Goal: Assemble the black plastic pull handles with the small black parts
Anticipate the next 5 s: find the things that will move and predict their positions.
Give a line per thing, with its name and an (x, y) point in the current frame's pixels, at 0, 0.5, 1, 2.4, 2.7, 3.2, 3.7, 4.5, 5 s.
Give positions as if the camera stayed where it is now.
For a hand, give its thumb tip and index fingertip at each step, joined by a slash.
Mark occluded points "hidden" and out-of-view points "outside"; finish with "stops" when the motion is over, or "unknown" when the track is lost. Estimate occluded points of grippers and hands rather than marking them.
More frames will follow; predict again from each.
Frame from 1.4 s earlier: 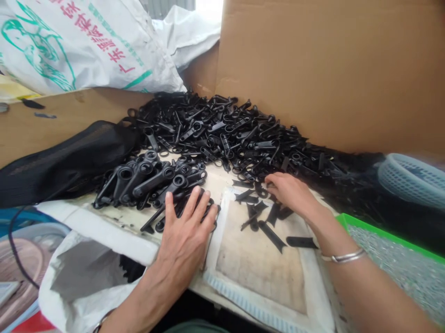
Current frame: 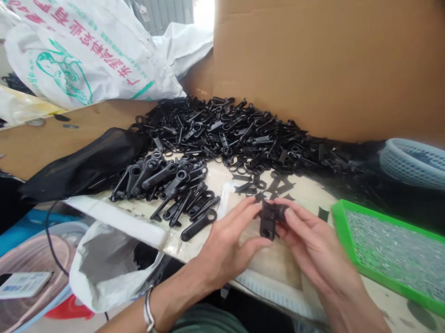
black plastic pull handle: (268, 221) (245, 217) (252, 223) (250, 224) (257, 230) (251, 230) (253, 225) (253, 236) (217, 209)
small black ring insert: (281, 213) (284, 225) (266, 214) (263, 215) (273, 225) (266, 228) (264, 217) (269, 236) (237, 228)
left hand: (267, 239)/(263, 205) (261, 239)/(261, 205) (271, 238)/(263, 214) (253, 247)/(265, 208) (262, 247)/(270, 216) (266, 235)/(273, 218) (261, 240)/(262, 206) (265, 241)/(277, 222) (216, 215)/(224, 203)
right hand: (285, 207)/(274, 200) (285, 224)/(280, 212) (265, 223)/(267, 206) (268, 230)/(263, 211) (272, 225)/(266, 212) (268, 226)/(260, 212) (265, 225)/(264, 212) (262, 236)/(256, 221) (246, 174)/(242, 175)

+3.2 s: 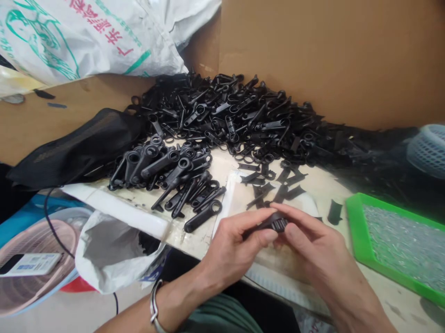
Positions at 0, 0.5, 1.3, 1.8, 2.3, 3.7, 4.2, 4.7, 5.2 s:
black plastic pull handle: (263, 226) (265, 220) (267, 233) (224, 201) (203, 216) stops
small black ring insert: (278, 223) (275, 210) (282, 232) (245, 222) (217, 214) stops
black plastic pull handle: hidden hidden hidden hidden (291, 157) (250, 240) (255, 244) (259, 240) (263, 250)
small black ring insert: hidden hidden hidden hidden hidden (296, 242) (284, 239) (262, 230) (266, 246)
left hand: (281, 233)/(288, 213) (272, 236)/(275, 200) (281, 240)/(295, 219) (223, 207)/(232, 195) (203, 183)/(212, 174) (266, 239)/(266, 225) (277, 249)/(277, 229) (261, 255)/(277, 232) (266, 254)/(281, 242)
right hand: (282, 222)/(271, 205) (277, 220)/(276, 206) (275, 232)/(268, 215) (256, 163)/(250, 164) (293, 155)/(293, 161) (301, 255)/(304, 244) (287, 249)/(283, 232) (268, 236)/(266, 227) (268, 248)/(261, 254)

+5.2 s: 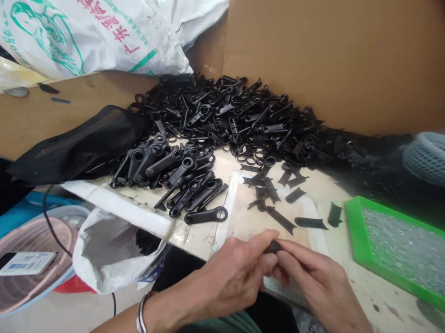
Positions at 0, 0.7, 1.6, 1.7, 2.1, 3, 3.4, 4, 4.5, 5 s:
black plastic pull handle: (268, 251) hidden hidden hidden (218, 209) stops
small black ring insert: (275, 246) hidden hidden hidden (228, 199) stops
small black ring insert: hidden (269, 158) hidden hidden hidden (296, 279) (294, 267) (288, 241) (292, 245) (299, 246)
black plastic pull handle: hidden hidden hidden hidden hidden (295, 246) (278, 245) (277, 251) (288, 250) (296, 249)
left hand: (272, 254)/(286, 243) (221, 200)/(230, 190) (241, 217)/(242, 217) (228, 217)/(238, 213) (238, 182)/(234, 185) (311, 214)/(292, 236) (296, 246)/(295, 234) (290, 269)/(309, 244) (286, 274)/(304, 246) (276, 270)/(299, 237)
right hand: (274, 249)/(266, 255) (269, 161)/(269, 155) unknown

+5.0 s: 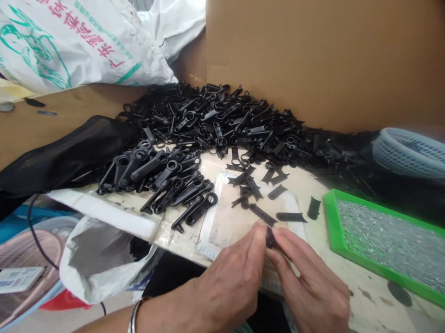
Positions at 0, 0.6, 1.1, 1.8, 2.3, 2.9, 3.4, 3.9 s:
small black ring insert: (270, 238) (257, 234) (211, 198) (212, 196) (212, 199) hidden hidden hidden
black plastic pull handle: (268, 240) (252, 238) (195, 210) (202, 202) (203, 205) hidden hidden hidden
small black ring insert: hidden hidden hidden hidden (336, 175) (292, 165) (260, 189) hidden
left hand: (251, 262)/(271, 229) (250, 245)/(261, 222) (210, 219)/(225, 205) (205, 208)/(214, 196) (209, 210)/(214, 200) (206, 210)/(217, 204) (210, 209)/(215, 204) (216, 208)/(222, 198)
right hand: (276, 251)/(274, 231) (257, 233)/(244, 240) (340, 187)/(335, 190) (341, 182)/(350, 180) (340, 181)/(345, 177) (296, 173)/(299, 171) (225, 154)/(224, 149) (252, 162)/(251, 164)

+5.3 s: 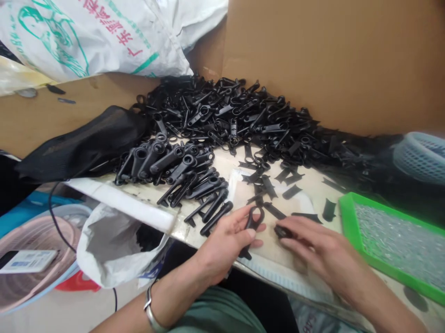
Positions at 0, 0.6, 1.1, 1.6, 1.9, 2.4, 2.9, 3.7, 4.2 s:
small black ring insert: (281, 231) (265, 216) (263, 226) hidden hidden hidden hidden hidden hidden
black plastic pull handle: (250, 231) (257, 224) (258, 231) hidden hidden hidden hidden hidden hidden
small black ring insert: hidden hidden hidden (266, 163) (283, 159) (307, 179) (348, 213) (300, 211) (287, 227)
black plastic pull handle: hidden hidden hidden hidden hidden hidden (268, 144) (287, 220) (278, 229)
left hand: (264, 231)/(264, 208) (266, 235)/(277, 212) (263, 231)/(278, 231) (193, 190)/(205, 174) (202, 176)/(208, 170) (257, 161)/(257, 157) (272, 141)/(273, 146) (301, 241)/(315, 209) (287, 240)/(299, 235)
right hand: (286, 235)/(275, 226) (269, 224)/(262, 214) (265, 231)/(255, 236) (267, 166)/(262, 161) (280, 164)/(278, 156) unknown

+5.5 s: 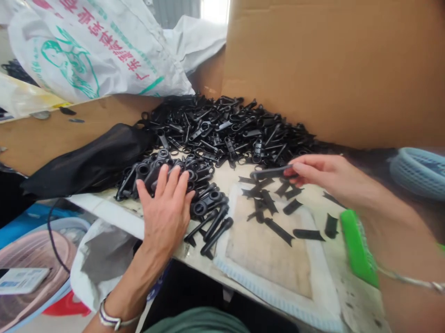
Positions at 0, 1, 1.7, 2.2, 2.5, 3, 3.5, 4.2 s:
black plastic pull handle: (272, 173) (254, 255) (258, 252) (264, 264) (258, 234) hidden hidden hidden
small black ring insert: hidden (290, 178) (268, 242) (271, 262) (261, 232) hidden hidden hidden
small black ring insert: hidden hidden hidden hidden hidden (261, 175) (298, 191) (307, 235)
left hand: (192, 193)/(193, 175) (267, 262)/(268, 237) (275, 270)/(283, 238) (268, 263)/(281, 266) (252, 244)/(261, 221) (192, 196)/(195, 178) (234, 152)/(234, 159) (312, 260)/(308, 236)
right hand: (286, 167)/(283, 178) (289, 181)/(288, 176) (273, 250)/(269, 239) (266, 262)/(261, 273) (257, 225)/(249, 236) (263, 178)/(256, 175) (305, 194)/(292, 182) (313, 248)/(314, 230)

